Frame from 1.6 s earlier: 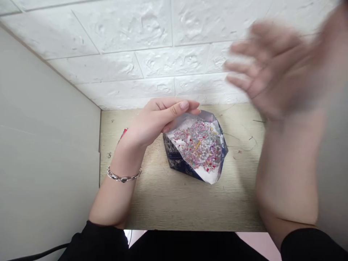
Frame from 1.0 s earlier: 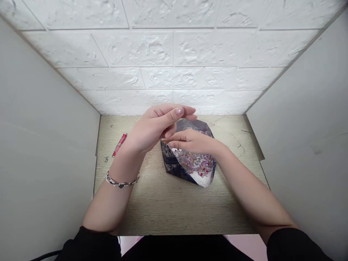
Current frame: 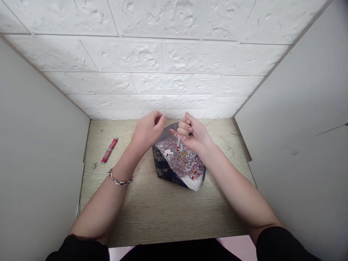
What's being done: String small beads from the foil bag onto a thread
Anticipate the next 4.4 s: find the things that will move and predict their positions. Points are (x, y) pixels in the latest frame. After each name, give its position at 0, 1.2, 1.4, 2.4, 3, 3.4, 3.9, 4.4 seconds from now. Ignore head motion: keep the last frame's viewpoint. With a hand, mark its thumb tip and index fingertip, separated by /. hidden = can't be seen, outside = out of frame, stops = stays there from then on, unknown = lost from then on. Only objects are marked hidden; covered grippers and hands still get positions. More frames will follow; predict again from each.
thread strung with white beads: (180, 141) (186, 134) (180, 133) (183, 140) (186, 143) (175, 132) (175, 134) (178, 137)
left hand: (169, 118)/(166, 126) (182, 133)/(175, 142) (177, 121)/(182, 129) (187, 130)/(190, 134) (188, 131)/(191, 134) (171, 120)/(179, 117) (176, 122)/(186, 121) (176, 126)/(183, 128)
right hand: (186, 112)/(190, 123) (187, 113)/(187, 118) (185, 120)/(183, 127) (185, 127)/(185, 133) (180, 123)/(179, 134) (180, 131)/(177, 137) (181, 146)/(175, 143) (190, 147)/(189, 149)

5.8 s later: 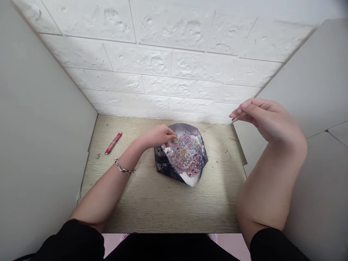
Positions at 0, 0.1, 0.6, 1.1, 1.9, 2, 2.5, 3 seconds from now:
left hand: (177, 139)/(175, 145) (174, 136)/(176, 139) (170, 134)/(174, 126) (168, 137)/(169, 133) (149, 125)/(150, 122) (147, 127)/(149, 123) (171, 115)/(166, 126) (177, 126)/(173, 129)
right hand: (240, 105)/(235, 114) (243, 103)/(238, 112) (262, 96)/(246, 94) (211, 139)/(208, 145) (246, 123)/(240, 119) (236, 126)/(233, 123) (199, 133)/(195, 128) (177, 137)/(175, 131)

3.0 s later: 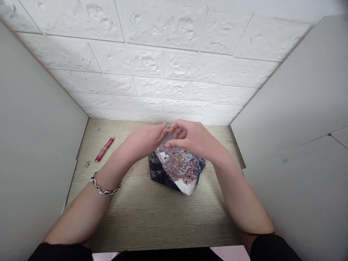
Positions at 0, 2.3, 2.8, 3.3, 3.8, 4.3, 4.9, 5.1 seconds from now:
thread strung with white beads: (185, 163) (187, 164) (186, 159) (185, 159) (176, 156) (174, 158) stops
thin beading needle: hidden (189, 146) (181, 134) (172, 140) (165, 141) (170, 147) (169, 144) (168, 143)
left hand: (170, 131)/(167, 134) (187, 145)/(185, 155) (183, 140)/(182, 146) (170, 143)/(173, 141) (161, 142)/(166, 144) (168, 150)/(171, 150) (166, 150)/(169, 144) (165, 148)/(168, 143)

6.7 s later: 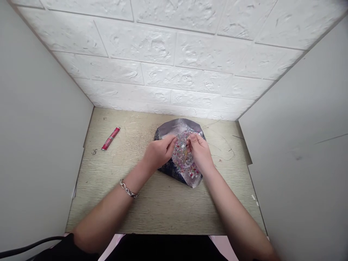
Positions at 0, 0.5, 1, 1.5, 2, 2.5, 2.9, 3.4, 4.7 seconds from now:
small bead: (189, 138) (183, 141) (181, 142) (180, 142) (181, 142) (181, 141) (180, 141) (180, 141) hidden
left hand: (176, 141)/(176, 143) (180, 146)/(180, 148) (179, 146)/(178, 151) (178, 146)/(177, 153) (178, 147)/(176, 154) (181, 143)/(178, 154) (181, 140)/(176, 149) (181, 141)/(176, 150) (177, 137)/(178, 143)
right hand: (191, 134)/(188, 141) (186, 138)/(183, 138) (183, 140)/(181, 139) (183, 141)/(180, 140) (181, 141)/(179, 141) (182, 142)/(178, 140) (180, 142)/(179, 141) (183, 142)/(180, 145) (182, 147)/(180, 150)

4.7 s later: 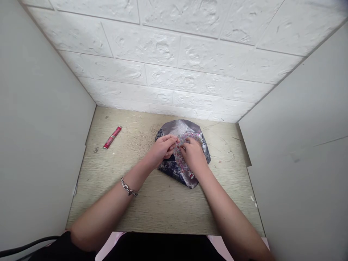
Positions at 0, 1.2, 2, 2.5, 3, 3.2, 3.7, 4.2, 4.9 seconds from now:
right hand: (183, 147)/(180, 150) (186, 141)/(183, 138) (186, 142)/(180, 140) (186, 143)/(180, 141) (186, 143)/(180, 141) (186, 143)/(180, 140) (186, 143)/(180, 141) stops

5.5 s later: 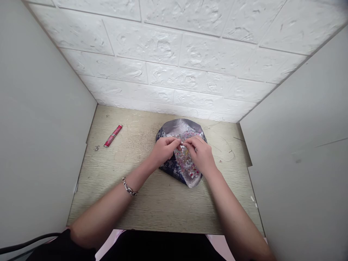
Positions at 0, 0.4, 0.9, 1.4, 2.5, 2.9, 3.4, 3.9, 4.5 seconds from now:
thin beading needle: (181, 141) (185, 143) (179, 135) (179, 135) (185, 142) stops
left hand: (182, 140)/(182, 148) (186, 145)/(186, 148) (178, 134)/(180, 138) (178, 135)/(181, 138) (186, 144)/(185, 154) (186, 144)/(185, 153) (185, 143)/(185, 153) (184, 143)/(186, 151) (184, 141)/(182, 153)
right hand: (185, 144)/(183, 146) (189, 142)/(186, 141) (188, 145)/(185, 145) (185, 144)/(184, 147) (191, 139)/(189, 137) (189, 140)/(188, 138) (187, 142)/(187, 138) (185, 144)/(187, 135) (185, 143)/(186, 146)

